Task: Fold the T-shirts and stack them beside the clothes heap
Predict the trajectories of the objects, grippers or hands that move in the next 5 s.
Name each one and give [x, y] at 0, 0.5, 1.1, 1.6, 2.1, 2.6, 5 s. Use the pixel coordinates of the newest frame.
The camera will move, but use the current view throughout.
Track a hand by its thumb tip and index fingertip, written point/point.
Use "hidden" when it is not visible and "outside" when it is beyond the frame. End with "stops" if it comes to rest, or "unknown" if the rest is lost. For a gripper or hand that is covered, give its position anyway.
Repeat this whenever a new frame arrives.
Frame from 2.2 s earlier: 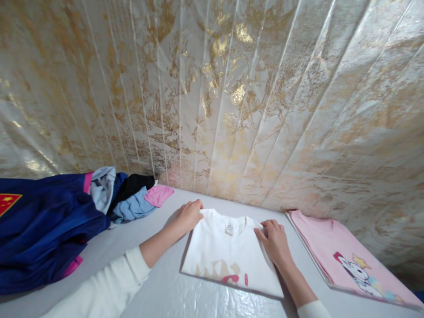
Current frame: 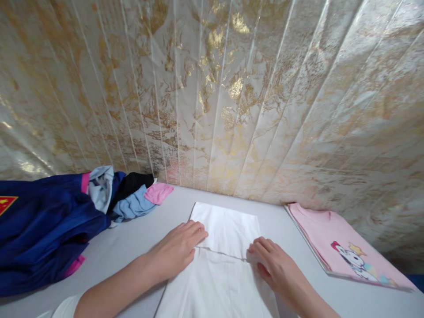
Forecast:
white T-shirt: [221, 263] [222, 262] [222, 263] [223, 264] [223, 261] [219, 261] [234, 315]
left hand: [191, 248]/[207, 244] [197, 233]/[205, 236] [203, 221]/[205, 224] [200, 242]/[204, 245] [200, 250]/[203, 250] [220, 235]/[224, 216] [183, 295]/[183, 302]
right hand: [267, 265]/[250, 257] [259, 253]/[248, 250] [260, 238]/[251, 235] [265, 256]/[250, 245] [261, 264]/[248, 258] [222, 233]/[224, 215] outside

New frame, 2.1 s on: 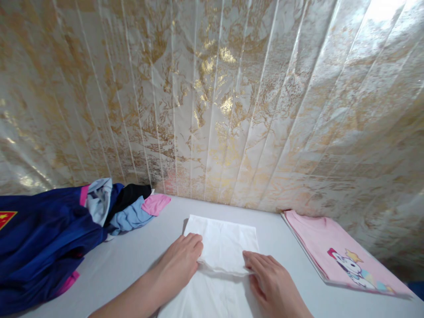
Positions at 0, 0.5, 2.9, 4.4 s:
white T-shirt: [220, 274] [216, 274] outside [222, 261]
left hand: [196, 263]/[200, 262] [217, 246]/[221, 226] [178, 307]/[178, 316] [216, 277]/[219, 250]
right hand: [257, 275]/[244, 269] [219, 243]/[221, 225] outside [227, 271]/[231, 248]

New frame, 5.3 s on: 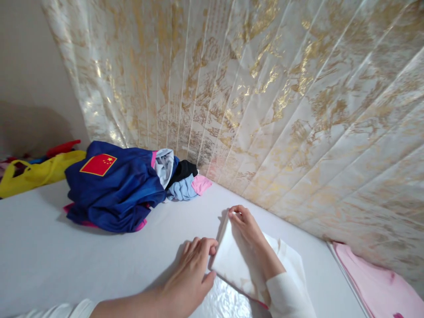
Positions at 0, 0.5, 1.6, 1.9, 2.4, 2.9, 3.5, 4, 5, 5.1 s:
white T-shirt: [248, 263] [248, 264] [251, 270] [259, 276] [267, 286] [271, 282] stops
left hand: [204, 275]/[216, 257] [215, 261]/[227, 256] [231, 253]/[236, 227] [227, 246]/[234, 224] [306, 263]/[311, 257] [305, 259]/[304, 258] [306, 259]/[304, 259] [303, 257]/[300, 257] [298, 257]/[295, 256] [298, 256]/[295, 255]
right hand: [231, 213]/[229, 215] [229, 211]/[230, 215] [260, 241]/[254, 229] [308, 312]/[308, 299] outside outside outside outside outside/[311, 302] outside/[311, 303]

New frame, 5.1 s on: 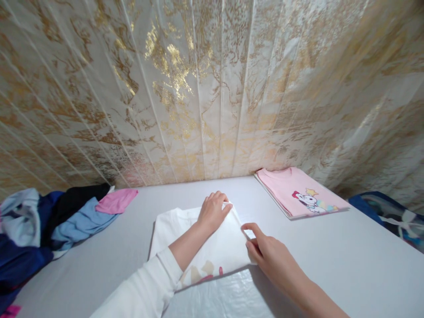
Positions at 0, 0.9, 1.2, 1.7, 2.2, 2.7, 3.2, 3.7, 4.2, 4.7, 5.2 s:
white T-shirt: [207, 247] [196, 245] [196, 245] [184, 253] [182, 253] [180, 240] [173, 240] [174, 239] stops
left hand: [230, 204]/[228, 205] [217, 222]/[222, 204] [207, 280]/[206, 244] [162, 291]/[169, 261] [145, 276]/[161, 271] [150, 277]/[164, 266] [161, 287]/[164, 283] [161, 291]/[161, 293] [163, 284]/[163, 288] [162, 274]/[165, 280] [164, 276]/[164, 278]
right hand: [249, 242]/[242, 234] [256, 238]/[244, 227] [212, 243]/[210, 224] [216, 233]/[215, 211] [193, 238]/[188, 220] [195, 279]/[180, 260] [211, 264]/[193, 255] [216, 261]/[193, 252] [232, 254]/[219, 257] [207, 264]/[198, 263] [205, 257]/[194, 255]

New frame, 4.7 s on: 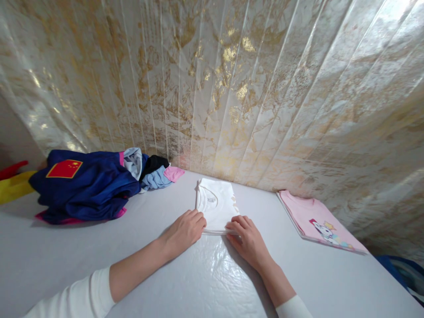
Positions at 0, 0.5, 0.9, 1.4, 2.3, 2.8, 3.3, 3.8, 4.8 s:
white T-shirt: [217, 206] [218, 206] [218, 206] [218, 205] [218, 230] [217, 222] [216, 219] [218, 217] [218, 216]
left hand: [201, 226]/[203, 230] [203, 228]/[204, 228] [199, 230]/[202, 231] [197, 228]/[200, 232] [189, 202]/[199, 194] [220, 219]/[227, 212] [189, 248]/[194, 243] [186, 236]/[197, 240] [190, 236]/[197, 242]
right hand: [231, 233]/[226, 230] [231, 229]/[223, 225] [238, 231]/[227, 225] [239, 233]/[227, 224] [233, 229]/[223, 230] [242, 232]/[228, 221] [226, 255]/[223, 248] [231, 247]/[227, 250] [233, 249]/[228, 255]

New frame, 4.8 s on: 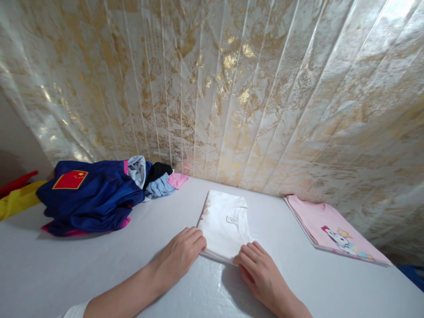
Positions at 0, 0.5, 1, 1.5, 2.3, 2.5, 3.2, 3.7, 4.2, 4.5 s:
white T-shirt: [224, 225] [224, 223] [224, 222] [225, 222] [228, 219] [229, 219] [230, 222] [227, 223] [225, 240] [226, 243]
left hand: [195, 247]/[202, 254] [199, 242]/[202, 250] [191, 241]/[203, 247] [197, 240]/[202, 247] [195, 236]/[200, 238] [193, 233]/[200, 236] [212, 262]/[223, 232] [222, 240]/[227, 223] [226, 242]/[225, 235] [209, 237]/[213, 221]
right hand: [241, 262]/[235, 269] [237, 259]/[233, 263] [241, 261]/[234, 263] [240, 258]/[232, 263] [237, 254]/[230, 258] [238, 254]/[231, 259] [252, 242]/[247, 224] [239, 245]/[242, 228] [271, 230]/[270, 220] [269, 238]/[264, 237]

